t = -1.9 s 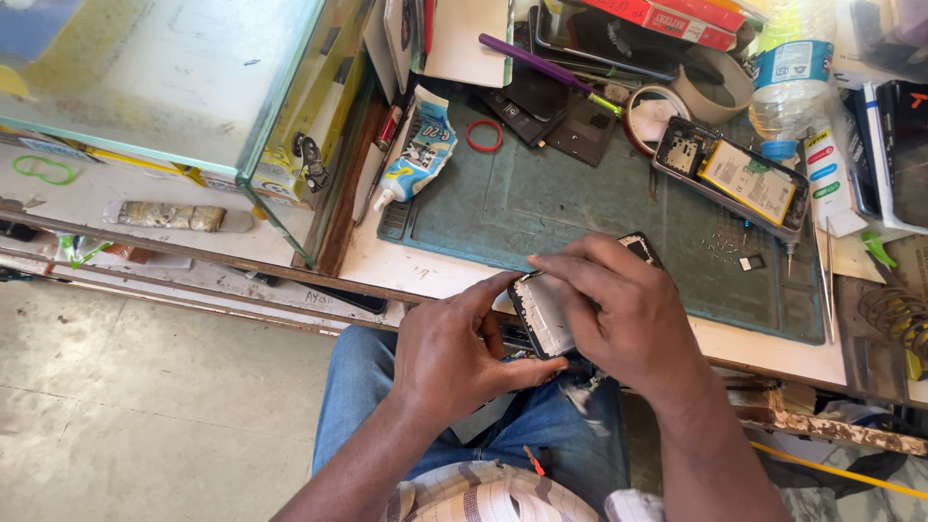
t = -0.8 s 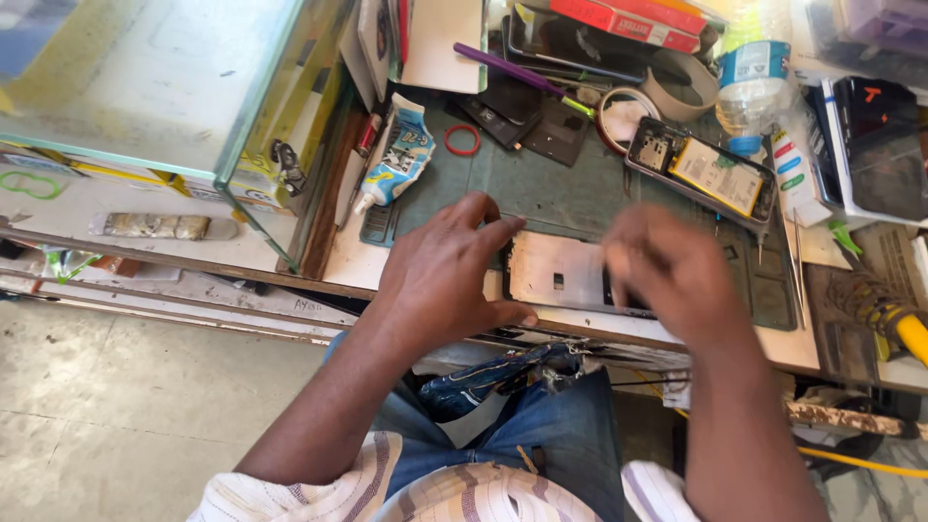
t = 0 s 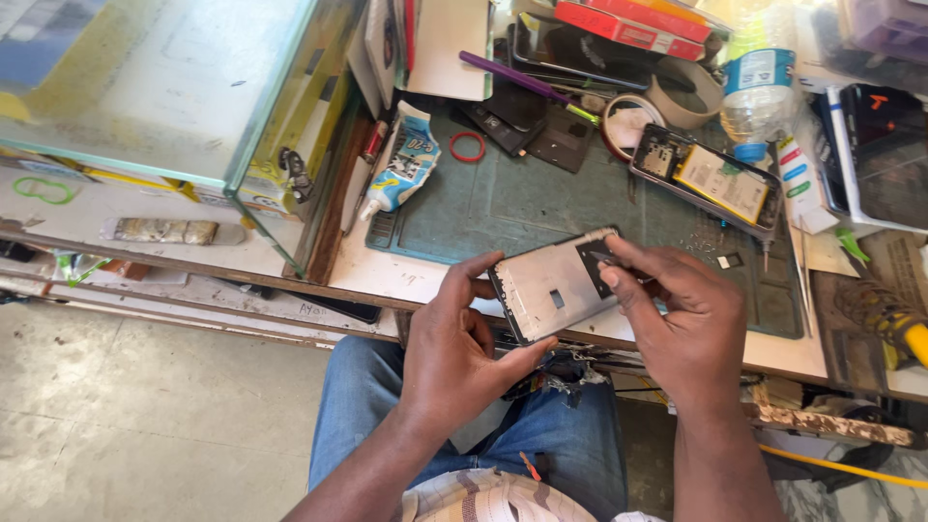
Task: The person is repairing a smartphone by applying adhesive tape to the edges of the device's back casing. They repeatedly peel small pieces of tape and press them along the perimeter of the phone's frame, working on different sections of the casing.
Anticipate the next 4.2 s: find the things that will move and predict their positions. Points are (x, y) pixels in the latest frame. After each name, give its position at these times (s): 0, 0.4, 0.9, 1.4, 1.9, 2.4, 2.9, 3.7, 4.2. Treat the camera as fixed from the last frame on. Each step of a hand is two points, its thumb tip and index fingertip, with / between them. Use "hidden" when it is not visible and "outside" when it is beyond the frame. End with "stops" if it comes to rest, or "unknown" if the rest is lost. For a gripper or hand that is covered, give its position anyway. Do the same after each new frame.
thin metal blade tool: (615, 262) (555, 262) hidden hidden hidden hidden hidden hidden hidden
right hand: (606, 275)/(613, 246) (550, 268)/(550, 254) (518, 289)/(520, 280) (514, 276)/(526, 272) (513, 283)/(520, 278) (510, 285)/(508, 270) (512, 278)/(513, 266) (510, 285)/(503, 269) (520, 281)/(517, 271)

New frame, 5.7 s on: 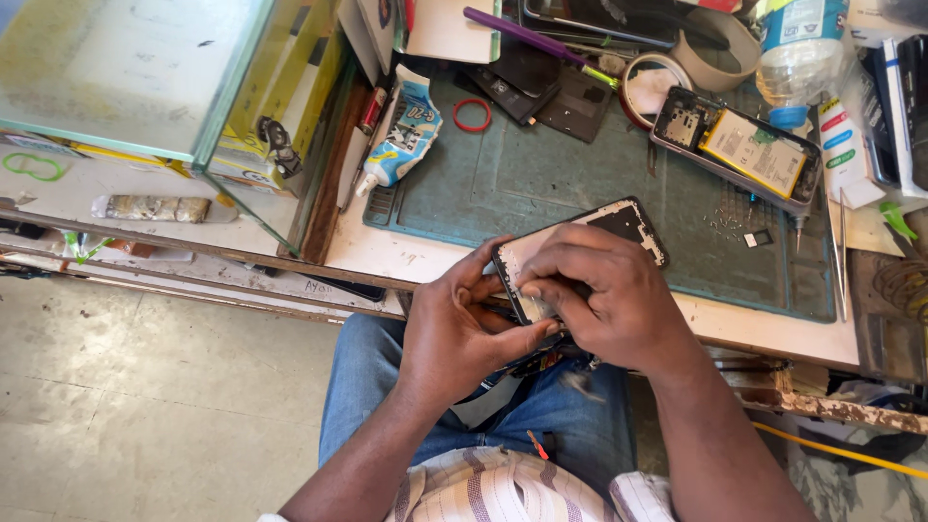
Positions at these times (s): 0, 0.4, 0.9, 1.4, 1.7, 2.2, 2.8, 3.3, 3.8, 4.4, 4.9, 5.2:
smartphone frame with silver plate and black rim: (579, 262) (583, 263) (582, 266) (580, 261) (585, 264) (595, 273) (572, 314) (574, 288) (570, 287) (567, 291) (563, 290) (557, 289)
thin metal blade tool: hidden hidden hidden hidden hidden hidden hidden (668, 207) (649, 197) (628, 192) hidden hidden
left hand: (550, 327)/(512, 233) (546, 327)/(509, 234) (543, 328)/(513, 238) (549, 325)/(512, 233) (548, 329)/(517, 240) (554, 328)/(525, 214) (540, 183)/(643, 211) (551, 158)/(651, 191) (534, 152)/(646, 184) (548, 163)/(631, 216) (556, 160)/(632, 229) (538, 155)/(626, 221)
right hand: (535, 287)/(527, 277) (514, 251)/(516, 238) (517, 257)/(518, 245) (545, 310)/(543, 301) (513, 266)/(515, 252) (756, 294)/(755, 289) (690, 258)/(695, 243) (673, 216)/(679, 196) (661, 211)/(670, 201) (647, 208)/(655, 194) (609, 191)/(622, 177) (608, 187)/(618, 176)

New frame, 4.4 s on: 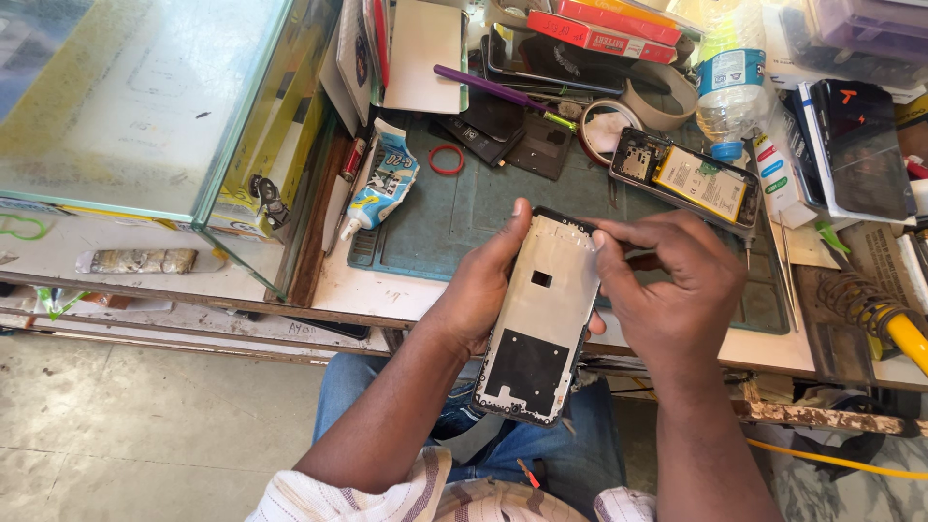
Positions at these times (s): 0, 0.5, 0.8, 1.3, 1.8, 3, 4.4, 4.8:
left hand: (514, 201)/(590, 244) (521, 199)/(591, 256) (505, 195)/(586, 249) (517, 200)/(588, 252) (523, 207)/(585, 251) (498, 205)/(566, 222) stops
right hand: (602, 237)/(607, 225) (568, 224)/(577, 211) (567, 220)/(574, 211) (568, 223)/(579, 213) (567, 227)/(576, 219) (541, 215)/(550, 211) (537, 220)/(559, 237) (541, 214)/(564, 237)

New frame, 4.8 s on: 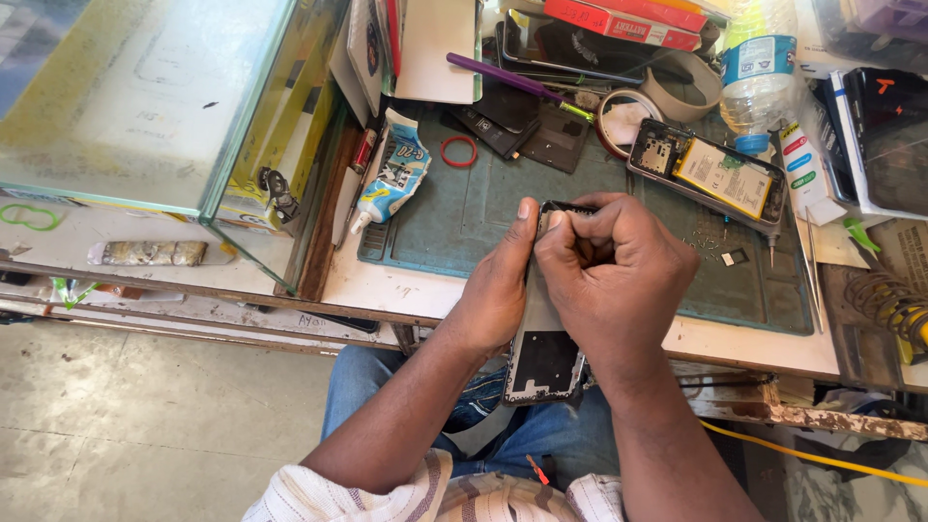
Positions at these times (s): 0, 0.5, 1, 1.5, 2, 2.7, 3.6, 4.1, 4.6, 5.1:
left hand: (521, 204)/(579, 226) (511, 204)/(571, 225) (510, 195)/(603, 201) (511, 205)/(575, 219) (514, 210)/(571, 227) (514, 209)/(573, 229) (513, 214)/(571, 233) (514, 216)/(570, 228) stops

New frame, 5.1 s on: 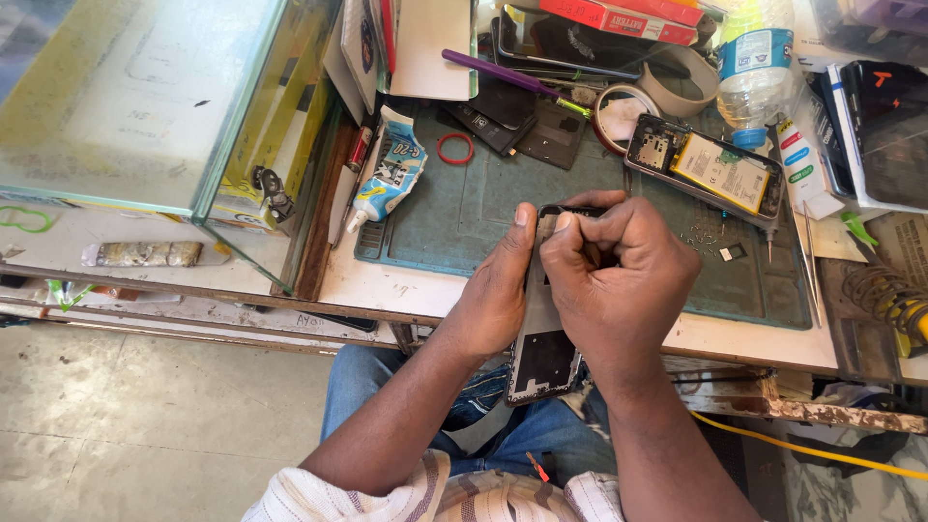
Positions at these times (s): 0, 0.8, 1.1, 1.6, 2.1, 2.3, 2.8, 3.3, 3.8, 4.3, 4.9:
left hand: (516, 216)/(564, 219) (505, 190)/(613, 205) (504, 192)/(610, 199) (507, 211)/(609, 202) (506, 212)/(608, 199) (506, 215)/(607, 202) (496, 210)/(600, 196) (497, 212)/(602, 197) (502, 212)/(599, 198) (496, 211)/(598, 199) (494, 210)/(598, 197)
right hand: (564, 216)/(586, 245) (651, 218)/(665, 187) (615, 226)/(619, 217) (562, 236)/(570, 240) (560, 233)/(567, 243) (566, 226)/(577, 244) (567, 234)/(580, 252) (558, 223)/(573, 245) (567, 218)/(581, 242) (553, 227)/(569, 247) (555, 228)/(570, 250)

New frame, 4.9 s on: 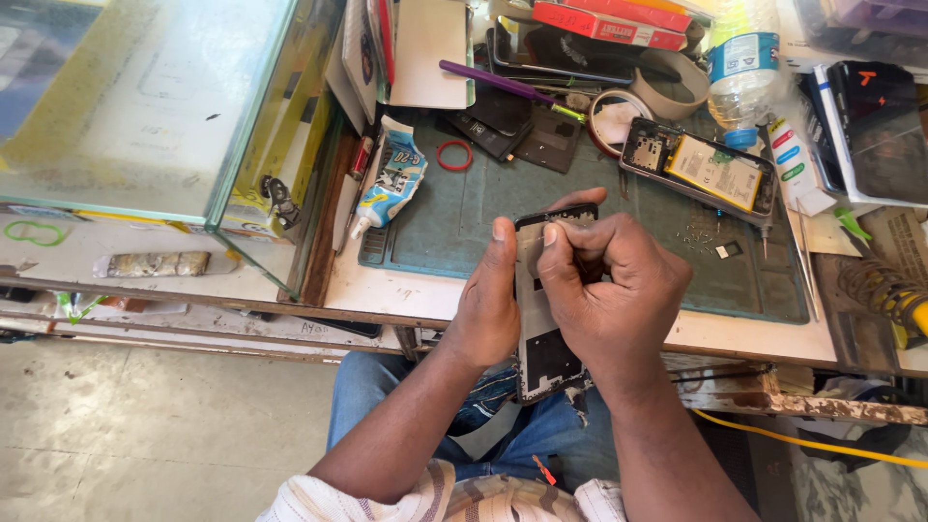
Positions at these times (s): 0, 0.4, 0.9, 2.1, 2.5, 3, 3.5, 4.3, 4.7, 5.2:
smartphone frame with silver plate and black rim: (557, 302) (557, 302) (556, 301) (559, 305) (560, 307) (556, 307) (554, 306) (550, 302) (543, 292) (537, 299)
left hand: (493, 213)/(592, 199) (494, 217)/(592, 198) (492, 215)/(589, 196) (500, 225)/(574, 223) (508, 225)/(580, 252) (507, 219)/(567, 233) (498, 208)/(592, 198) (489, 201)/(578, 180) (467, 185)/(552, 158) (466, 190)/(560, 178)
right hand: (551, 229)/(567, 250) (558, 224)/(573, 247) (556, 221)/(570, 244) (587, 217)/(589, 212) (570, 223)/(573, 208) (565, 205)/(573, 206) (644, 211)/(628, 222) (668, 213)/(657, 189) (616, 224)/(622, 214) (654, 222)/(658, 217)

